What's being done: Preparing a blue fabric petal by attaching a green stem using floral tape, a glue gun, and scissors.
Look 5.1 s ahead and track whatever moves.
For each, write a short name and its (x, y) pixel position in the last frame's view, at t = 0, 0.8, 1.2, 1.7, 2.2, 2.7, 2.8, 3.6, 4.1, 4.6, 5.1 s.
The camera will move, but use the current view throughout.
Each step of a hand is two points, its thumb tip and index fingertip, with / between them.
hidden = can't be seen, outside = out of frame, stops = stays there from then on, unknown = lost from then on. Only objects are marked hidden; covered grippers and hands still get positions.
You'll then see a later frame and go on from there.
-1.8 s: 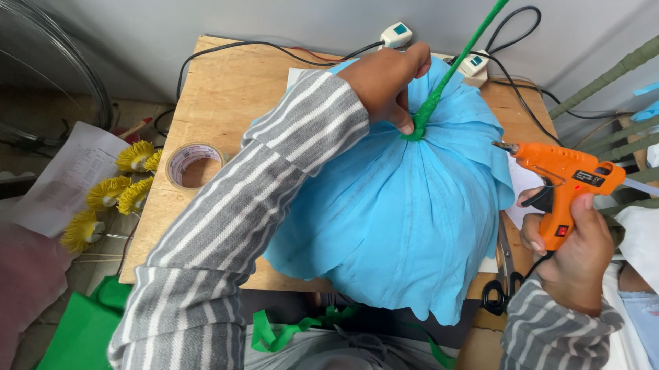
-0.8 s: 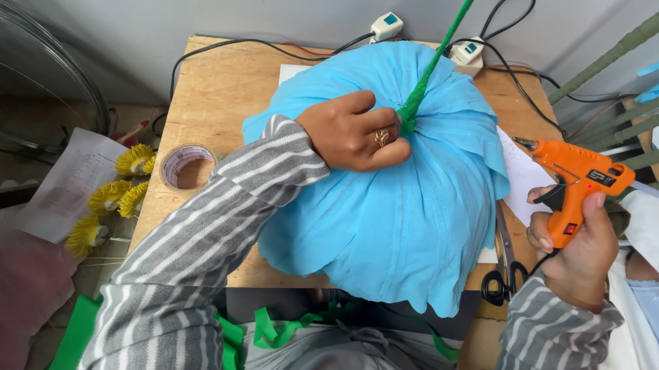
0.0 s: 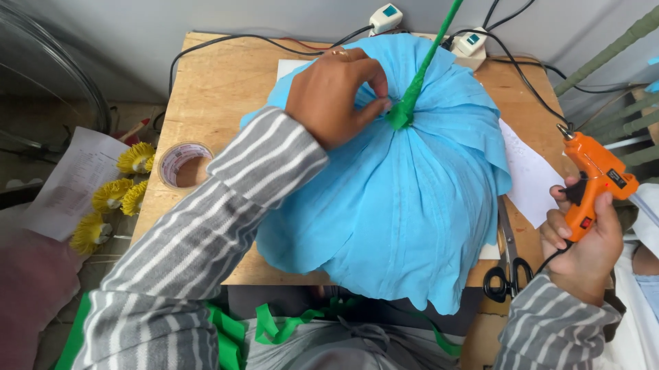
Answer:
orange hot glue gun: (597, 175) (585, 173) (593, 178) (595, 176) (595, 175) (521, 133) (512, 129) (499, 125) (497, 127) (511, 132) (514, 133)
left hand: (381, 100)/(381, 95) (389, 113)/(377, 110) (385, 109)/(375, 104) (380, 110)/(387, 80) (392, 115)/(402, 58) (390, 118)/(387, 110) (388, 118)/(390, 114) (386, 120)/(389, 117) (396, 125)/(385, 107) (391, 104)/(381, 89) (371, 123)/(403, 120)
right hand: (607, 194)/(571, 184) (596, 196)/(560, 184) (603, 200)/(565, 187) (605, 201)/(564, 184) (604, 202)/(560, 185) (523, 154)/(496, 149) (516, 150)/(490, 146) (499, 146)/(482, 153) (498, 148)/(480, 158) (514, 154)/(488, 152) (518, 153)/(494, 154)

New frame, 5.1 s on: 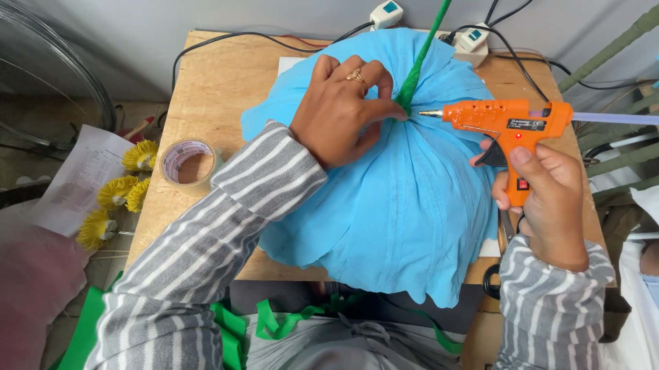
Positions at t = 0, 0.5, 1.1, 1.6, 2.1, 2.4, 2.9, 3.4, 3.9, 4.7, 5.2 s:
blue fabric flower with green stem: (384, 166) (385, 166) (387, 166) (389, 169) (382, 168) (382, 169) (369, 171) stops
orange hot glue gun: (513, 125) (522, 127) (544, 131) (552, 134) (553, 135) (539, 119) (477, 84) (471, 89) (463, 89) (456, 94) (512, 88)
left hand: (369, 117)/(401, 114) (385, 118)/(389, 72) (396, 121)/(407, 63) (397, 117)/(411, 62) (382, 97)/(385, 74) (372, 127)/(383, 117) (390, 161)/(389, 121) (402, 174)/(395, 126) (403, 174)/(395, 125) (404, 174)/(395, 123) (405, 168)/(394, 116)
right hand: (516, 146)/(493, 148) (525, 149)/(501, 144) (549, 153)/(518, 147) (556, 155)/(526, 146) (557, 159)/(523, 151) (534, 143)/(507, 138) (478, 104)/(483, 117) (470, 114)/(504, 131) (464, 113)/(498, 127) (461, 121)/(497, 128) (518, 113)/(508, 107)

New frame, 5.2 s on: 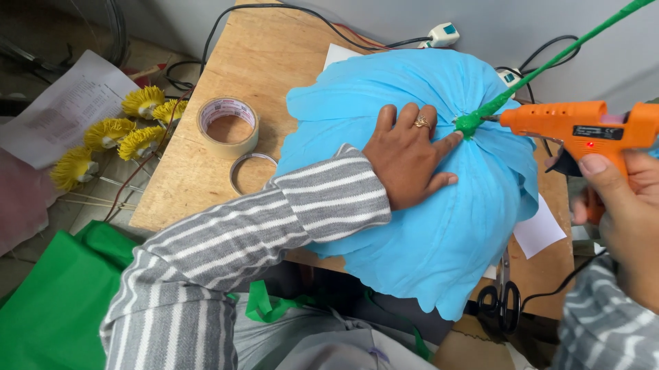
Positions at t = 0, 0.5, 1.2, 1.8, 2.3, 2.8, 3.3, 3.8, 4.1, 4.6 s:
blue fabric flower with green stem: (420, 179) (425, 178) (430, 180) (423, 181) (422, 181) (431, 179) (438, 180) (436, 181) stops
orange hot glue gun: (585, 134) (617, 178) (623, 222) (628, 235) (622, 233) (572, 213) (546, 215) (550, 221) hidden hidden
left hand: (457, 181)/(458, 130) (451, 143)/(455, 126) (429, 118)/(454, 110) (447, 122)/(452, 106) (447, 119)/(454, 109) (430, 116)/(450, 124) (437, 136)/(453, 126) (441, 61)/(443, 66) (449, 116)/(465, 106) (454, 123)/(462, 115)
right hand: (588, 156)/(570, 149) (624, 200)/(582, 191) (630, 246)/(579, 229) (633, 261)/(587, 244) (628, 261)/(582, 243) (577, 223)/(561, 222) (553, 224)/(545, 227) (574, 217)/(575, 219) (499, 147)/(502, 126) (476, 121)/(486, 123)

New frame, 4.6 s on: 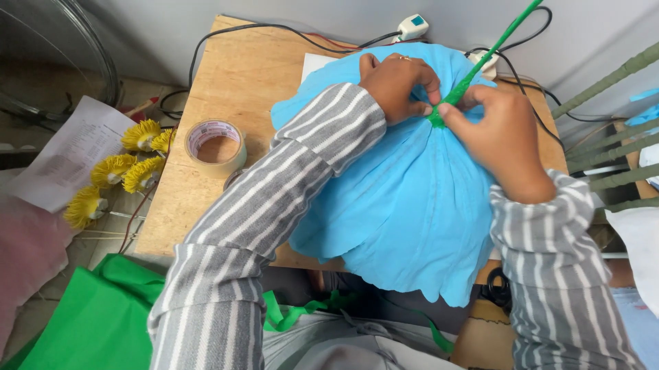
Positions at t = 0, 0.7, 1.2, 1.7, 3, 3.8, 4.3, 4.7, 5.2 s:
left hand: (428, 112)/(434, 104) (429, 104)/(432, 104) (393, 119)/(418, 116) (408, 139)/(420, 129) (406, 140)/(417, 121) (397, 133)/(425, 106) (417, 94)/(403, 106) (410, 138)/(413, 126) (408, 137)/(412, 122)
right hand: (446, 108)/(458, 108) (451, 115)/(454, 108) (458, 109)/(455, 104) (450, 114)/(451, 107) (436, 127)/(446, 111) (443, 124)/(446, 111) (441, 120)/(444, 108) (430, 113)/(449, 111) (432, 121)/(447, 111)

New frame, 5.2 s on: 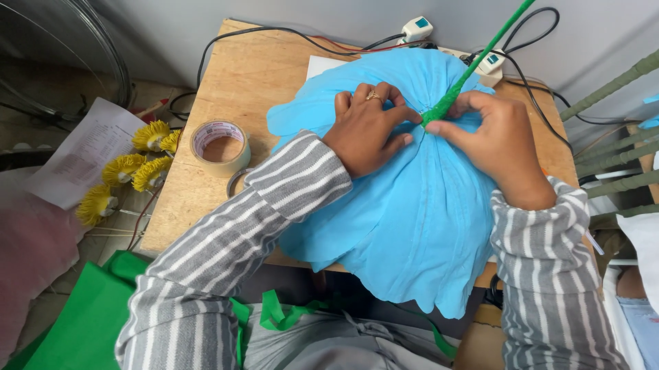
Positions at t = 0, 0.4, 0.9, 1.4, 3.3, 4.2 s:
blue fabric flower with green stem: (404, 179) (403, 179) (403, 179) (411, 181) (414, 181) (524, 64)
left hand: (408, 138)/(412, 124) (408, 140)/(417, 119) (438, 150)/(425, 129) (460, 148)/(453, 122) (415, 102)/(409, 109) (522, 134)/(557, 128)
right hand: (433, 122)/(448, 112) (445, 130)/(443, 106) (470, 118)/(461, 91) (467, 120)/(463, 93) (574, 129)/(600, 69) (558, 207)/(544, 206)

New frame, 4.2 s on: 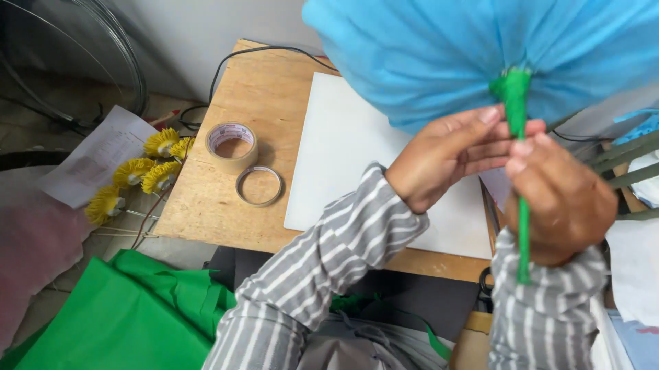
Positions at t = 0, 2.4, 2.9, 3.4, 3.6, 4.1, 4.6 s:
blue fabric flower with green stem: (489, 57) hidden (410, 140) (398, 157) stops
black-handled scissors: (486, 283) (486, 283) (486, 283) (486, 283) (486, 283) (486, 283) (500, 261)
green fabric strip: (348, 303) (348, 303) (348, 303) (348, 303) (348, 303) (348, 303) (385, 271)
left hand: (492, 114)/(522, 113) (402, 128)/(401, 79) (390, 277)/(401, 214) (369, 280)/(395, 234) (370, 277)/(390, 241) (324, 306)/(321, 283) (334, 305)/(340, 300)

